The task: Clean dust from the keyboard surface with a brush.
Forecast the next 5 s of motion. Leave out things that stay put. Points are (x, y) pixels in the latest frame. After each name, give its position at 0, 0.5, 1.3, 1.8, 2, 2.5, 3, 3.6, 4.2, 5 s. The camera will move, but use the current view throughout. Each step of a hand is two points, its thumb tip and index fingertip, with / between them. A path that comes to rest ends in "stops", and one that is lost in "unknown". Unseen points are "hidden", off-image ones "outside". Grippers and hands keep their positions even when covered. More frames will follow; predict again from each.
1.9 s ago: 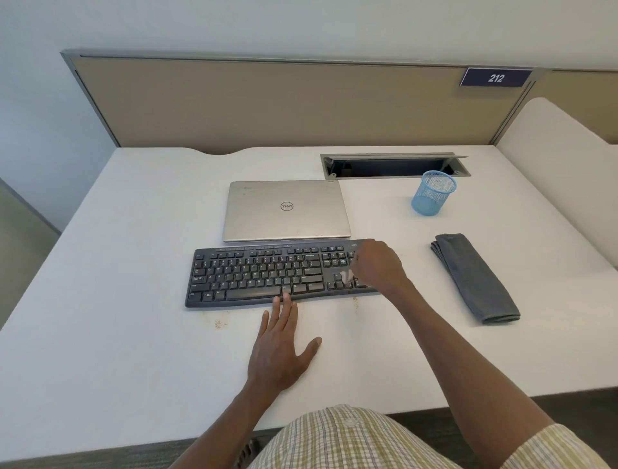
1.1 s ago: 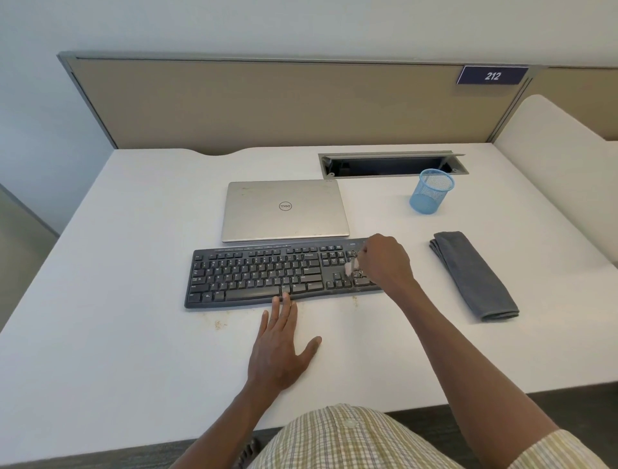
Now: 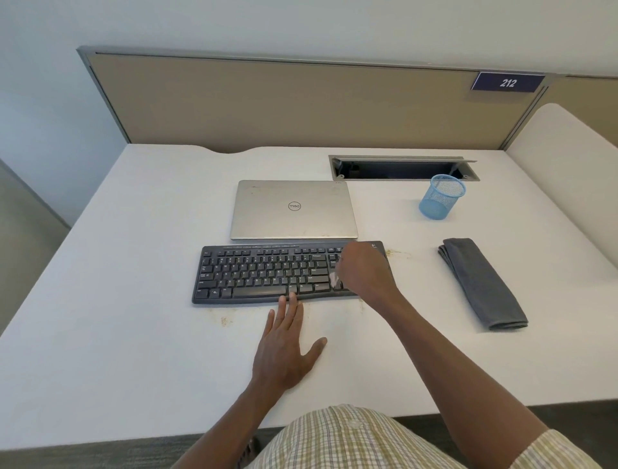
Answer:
small cleaning brush: (336, 277) (341, 271) (354, 268) (345, 263) (352, 265) (353, 259) (359, 287) (366, 289) (342, 286) (350, 290)
right hand: (352, 263)/(351, 272) (352, 258)/(348, 266) (360, 250)/(354, 256) (354, 245)/(348, 252) (360, 249)/(351, 254) (365, 245)/(360, 252) (376, 265)/(378, 273) (382, 270)/(383, 276) (361, 275)/(359, 289) (364, 286)/(363, 297)

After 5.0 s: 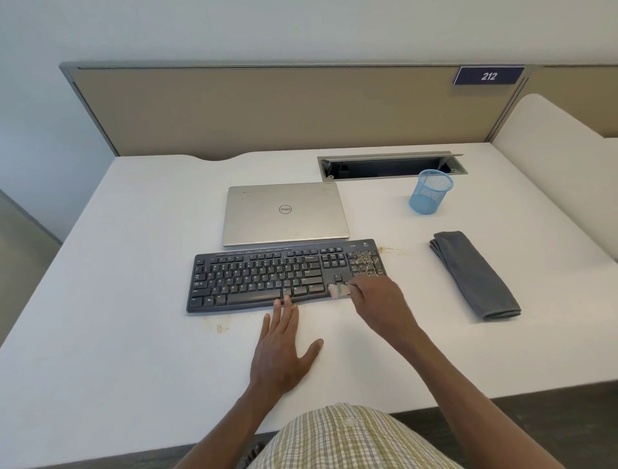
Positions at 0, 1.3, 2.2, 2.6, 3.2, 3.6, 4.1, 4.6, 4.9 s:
small cleaning brush: (343, 289) (368, 287) (352, 261) (344, 274) (349, 277) (350, 278) (338, 259) (359, 269) (365, 258)
left hand: (319, 339)/(293, 300) (323, 339)/(291, 300) (354, 333)/(322, 298) stops
right hand: (357, 284)/(356, 296) (384, 279)/(389, 292) (368, 256)/(363, 266) (356, 265)/(360, 274) (368, 267)/(366, 274) (364, 260)/(365, 269) (346, 243)/(336, 250) (366, 250)/(358, 257) (379, 246)/(381, 254)

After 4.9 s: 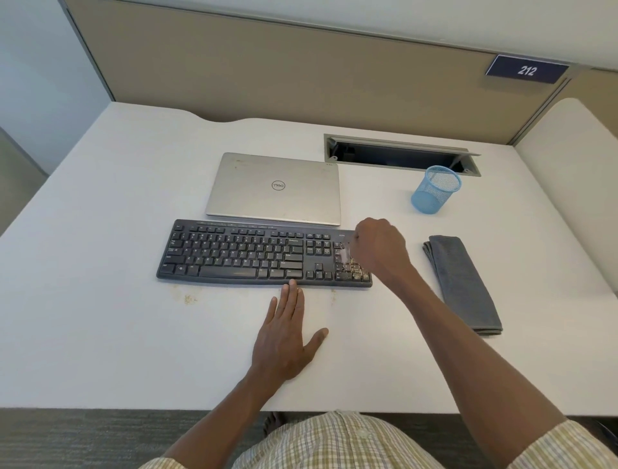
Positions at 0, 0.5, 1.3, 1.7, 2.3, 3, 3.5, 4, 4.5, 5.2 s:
small cleaning brush: (348, 251) (348, 232) (347, 234) (343, 237) (375, 239) (357, 244) (359, 243) (364, 239) stops
right hand: (365, 242)/(365, 251) (363, 226)/(360, 229) (363, 224)/(361, 226) (360, 228)/(358, 231) (390, 227)/(391, 229) (369, 230)/(370, 228) (371, 230)/(371, 230) (379, 228)/(378, 228) (381, 228)/(381, 227) (384, 225)/(383, 224)

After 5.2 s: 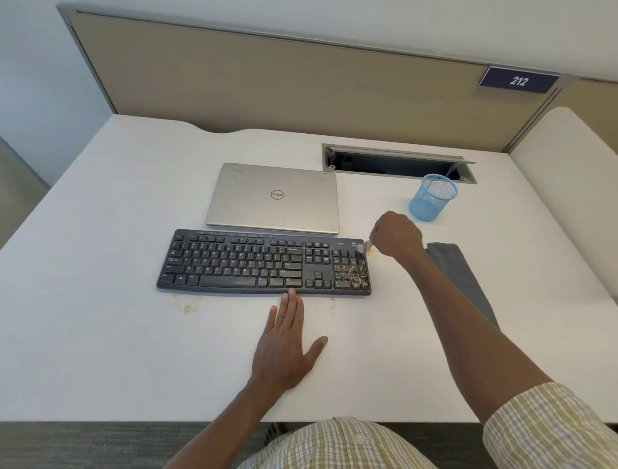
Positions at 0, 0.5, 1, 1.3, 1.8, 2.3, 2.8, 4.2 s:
small cleaning brush: (366, 246) (373, 252) (354, 249) (351, 244) (345, 247) (336, 247) (351, 247) (374, 244)
right hand: (382, 233)/(381, 232) (388, 241)/(385, 241) (369, 235)/(364, 237) (366, 229)/(365, 231) (360, 232)/(357, 233) (342, 231)/(336, 236) (355, 226)/(347, 230) (386, 230)/(384, 233)

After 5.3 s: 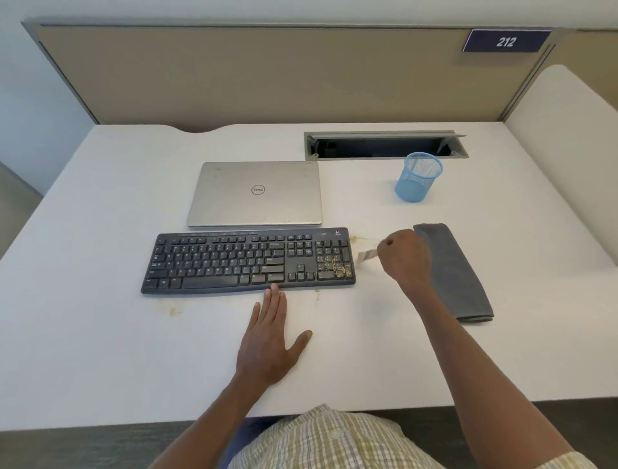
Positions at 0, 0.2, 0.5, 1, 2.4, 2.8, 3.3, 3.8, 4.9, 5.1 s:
small cleaning brush: (370, 254) (362, 241) (351, 238) (345, 254) (346, 255) (336, 243) (336, 252) (324, 238) (315, 247) (317, 251)
right hand: (394, 247)/(391, 257) (381, 237)/(375, 247) (371, 228)/(364, 236) (363, 234)/(361, 235) (366, 236)/(361, 237) (355, 227)/(352, 231) (352, 232)/(349, 232) (344, 228)/(340, 231) (338, 231)/(332, 234) (336, 234)/(333, 238)

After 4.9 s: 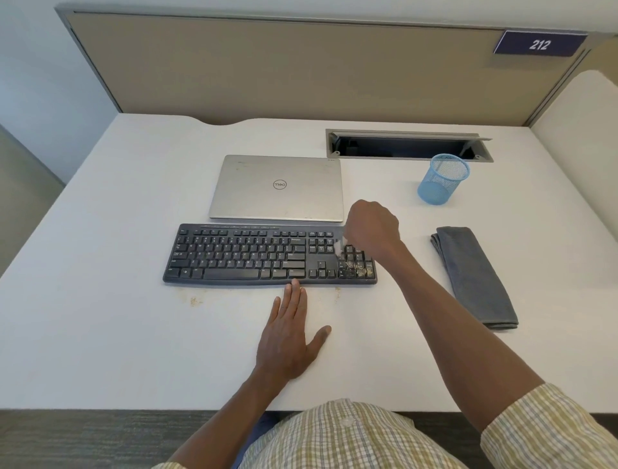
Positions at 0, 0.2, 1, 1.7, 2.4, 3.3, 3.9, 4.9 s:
small cleaning brush: (341, 245) (342, 249) (357, 241) (360, 244) (369, 238) (368, 245) (373, 244) (343, 243)
right hand: (364, 230)/(359, 232) (361, 232)/(359, 237) (364, 221)/(353, 224) (366, 219)/(354, 225) (380, 222)/(373, 224) (390, 236)/(387, 239) (395, 230)/(390, 235) (362, 237)/(358, 243)

